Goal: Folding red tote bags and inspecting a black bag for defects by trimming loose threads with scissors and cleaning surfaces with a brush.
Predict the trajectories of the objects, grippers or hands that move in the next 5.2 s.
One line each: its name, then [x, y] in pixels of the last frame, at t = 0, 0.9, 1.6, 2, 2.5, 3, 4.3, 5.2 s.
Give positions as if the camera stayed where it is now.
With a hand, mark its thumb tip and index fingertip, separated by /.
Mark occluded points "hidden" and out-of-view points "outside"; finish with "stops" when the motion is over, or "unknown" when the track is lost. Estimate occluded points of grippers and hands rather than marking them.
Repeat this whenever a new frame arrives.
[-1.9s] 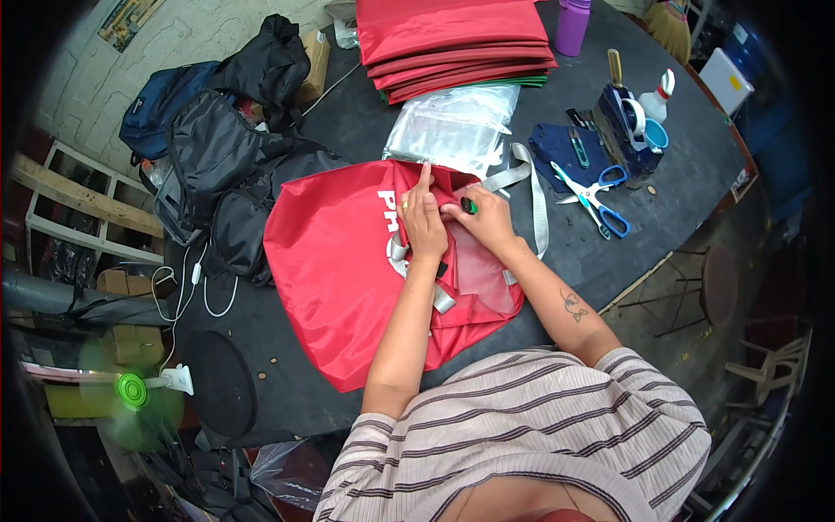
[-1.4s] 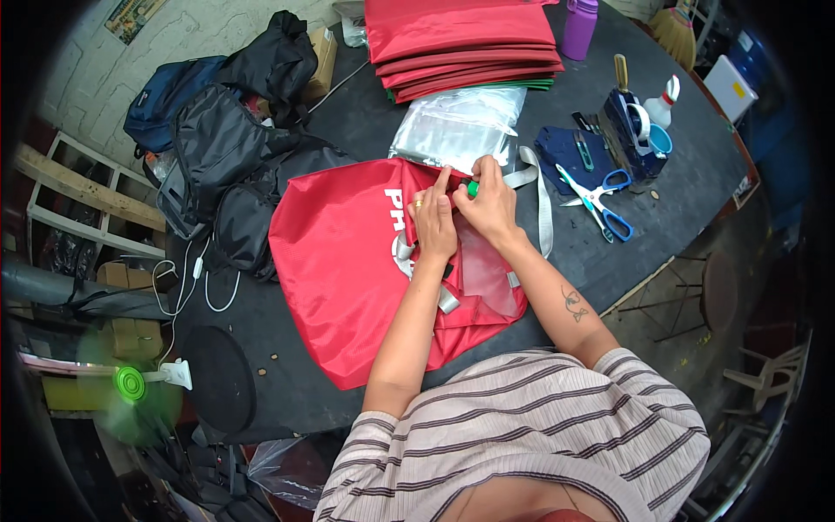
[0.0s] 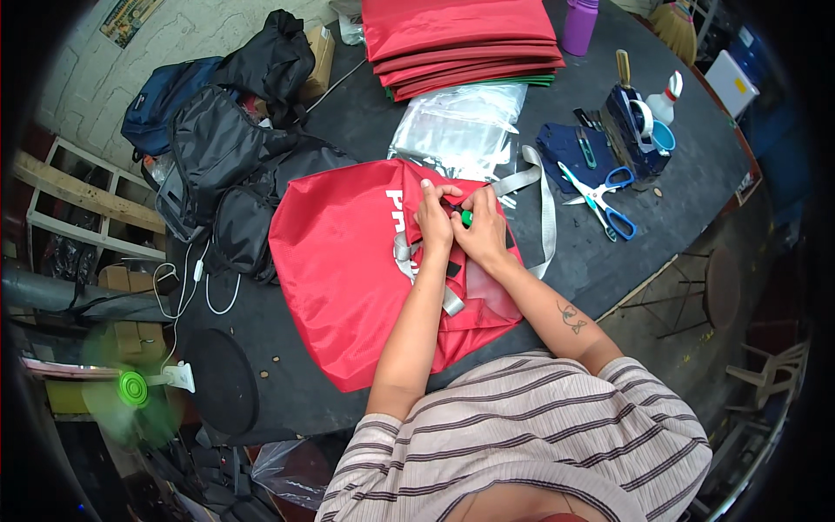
red tote bag with grey handles: [391, 270] [400, 270] [375, 255] [446, 102] [377, 79] [104, 53] [458, 224] [479, 223]
green lighter: [466, 218] hidden [593, 188] stops
left hand: [421, 183]/[457, 196] [250, 273]/[263, 250] [347, 348]/[336, 339] [301, 202]/[311, 188] [101, 93]/[98, 101] unknown
right hand: [456, 215]/[470, 203] [577, 151]/[593, 142] [328, 138]/[320, 120] outside unknown

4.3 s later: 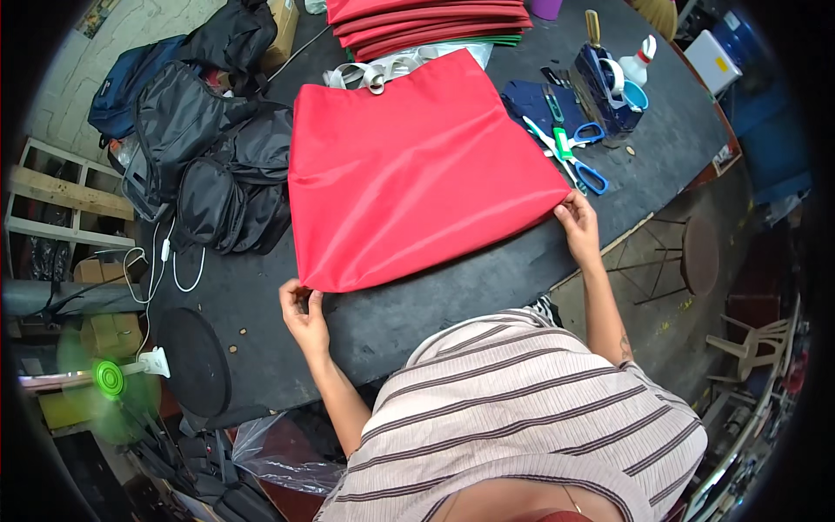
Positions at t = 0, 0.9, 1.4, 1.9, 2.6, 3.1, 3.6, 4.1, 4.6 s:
red tote bag with grey handles: [417, 176] [440, 175] [436, 185] [444, 190] [443, 192] stops
left hand: [323, 289]/[304, 274] [334, 276]/[322, 268] [324, 270]/[315, 262] [344, 270]/[344, 271] [347, 269]/[326, 265] [353, 263]/[335, 261] [482, 261]/[480, 222] unknown
right hand: [552, 207]/[560, 193] [586, 210]/[582, 202] [563, 247]/[555, 219] [579, 208]/[576, 216] [574, 210]/[571, 215] [557, 208]/[567, 216] [556, 210]/[567, 216] [431, 117]/[431, 100] [431, 121]/[435, 100]

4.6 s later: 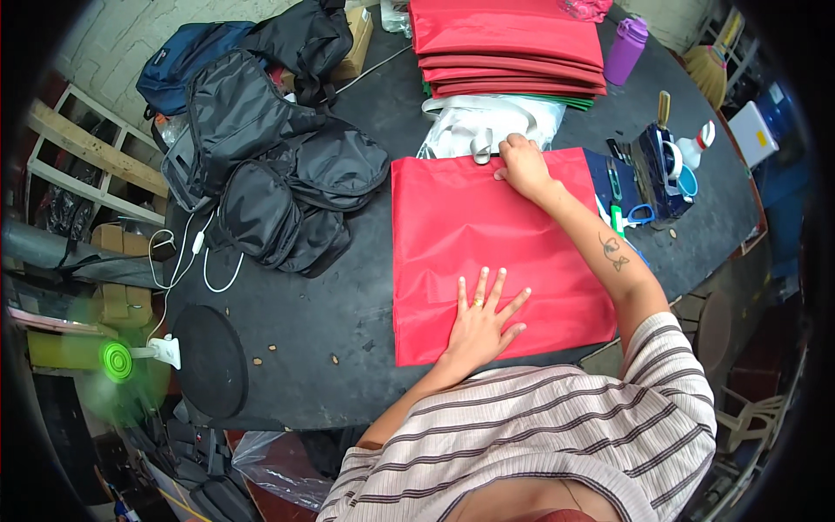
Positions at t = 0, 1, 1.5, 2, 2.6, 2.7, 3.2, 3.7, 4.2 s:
right hand: [497, 173]/[504, 154] [505, 176]/[503, 161] [463, 181]/[459, 146] [446, 159]/[446, 135] [487, 13]/[483, 9] [487, 25]/[482, 11] [489, 42]/[489, 34] [480, 38]/[481, 35] [479, 74]/[477, 70]

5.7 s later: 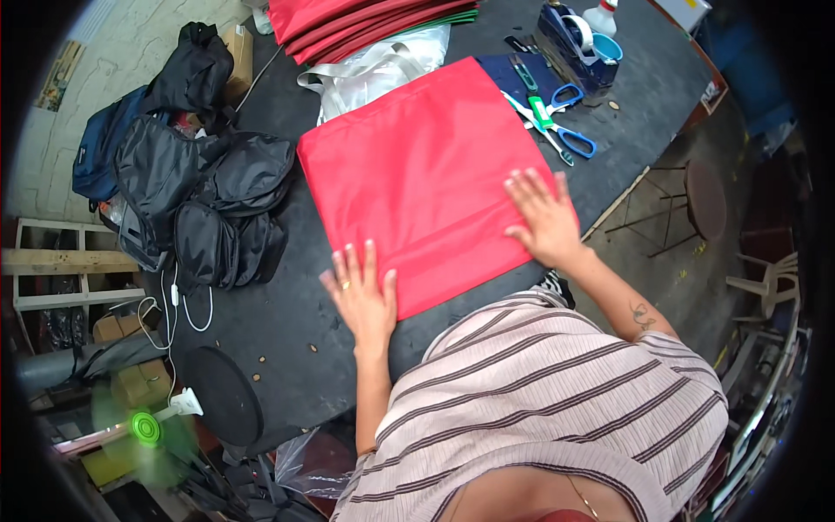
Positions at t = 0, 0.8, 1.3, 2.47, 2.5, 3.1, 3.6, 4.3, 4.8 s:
red tote bag with grey handles: [431, 189] [450, 204] outside outside outside outside stops
stack of folded red tote bags: [365, 23] [365, 23] [365, 23] [365, 23] [365, 23] outside stops
left hand: [390, 273]/[366, 245] [374, 307]/[343, 279] [28, 300]/[22, 244] [264, 34]/[258, 32] [261, 34]/[250, 32] outside outside outside outside
right hand: [504, 231]/[509, 183] [559, 191]/[566, 168] unknown

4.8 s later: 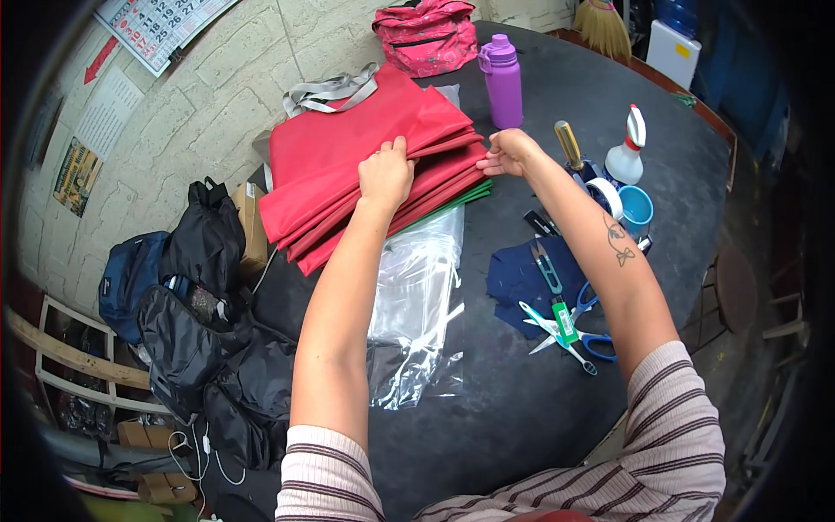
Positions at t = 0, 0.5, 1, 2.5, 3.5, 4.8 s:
left hand: [413, 160]/[399, 144] [419, 164]/[399, 142] [416, 171]/[400, 137] [421, 173]/[395, 131] [427, 203]/[401, 148] [205, 399]/[193, 395]
right hand: [488, 146]/[484, 146] [487, 131]/[492, 128] [491, 141]/[489, 137] [485, 132]/[481, 131] [493, 174]/[489, 168] [512, 428]/[508, 431]

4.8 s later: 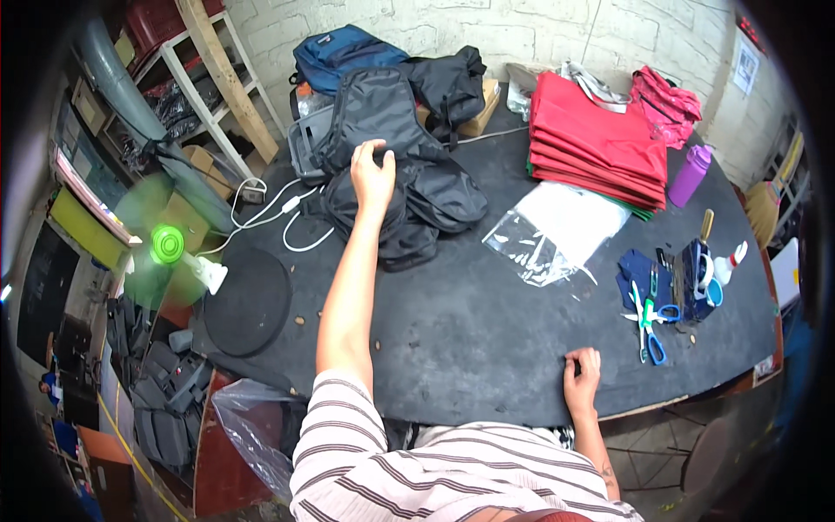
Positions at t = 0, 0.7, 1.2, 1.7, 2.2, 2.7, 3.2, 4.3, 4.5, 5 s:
blue-handled scissors: [651, 324] [651, 324] [651, 324] [648, 321] [649, 329] [666, 335] [655, 368] [548, 327] [550, 330] [569, 356]
black fabric bag panel: [378, 120] [419, 113] [487, 260] [487, 260] [493, 281] [495, 282] [497, 282] [504, 282] [503, 281] [507, 275]
white and green toothbrush: [641, 321] [641, 321] [641, 321] [641, 321] [641, 321] [627, 326] [640, 304] stops
left hand: [388, 157]/[380, 146] [393, 117]/[377, 130] [412, 257]/[397, 232] [486, 330]/[503, 337] [510, 331]/[527, 329] [513, 339]/[527, 333] [535, 343]/[536, 341] [522, 347]/[521, 350] [521, 345]/[521, 350] [537, 333]/[537, 328]
right hand: [573, 361]/[572, 359] [572, 360]/[572, 359] [621, 351]/[622, 347] [651, 339]/[663, 315] [647, 357]/[665, 334] [670, 359]/[681, 353] [637, 387]/[640, 383] [529, 348]/[542, 346] [532, 350]/[545, 349] [560, 366]/[547, 368]

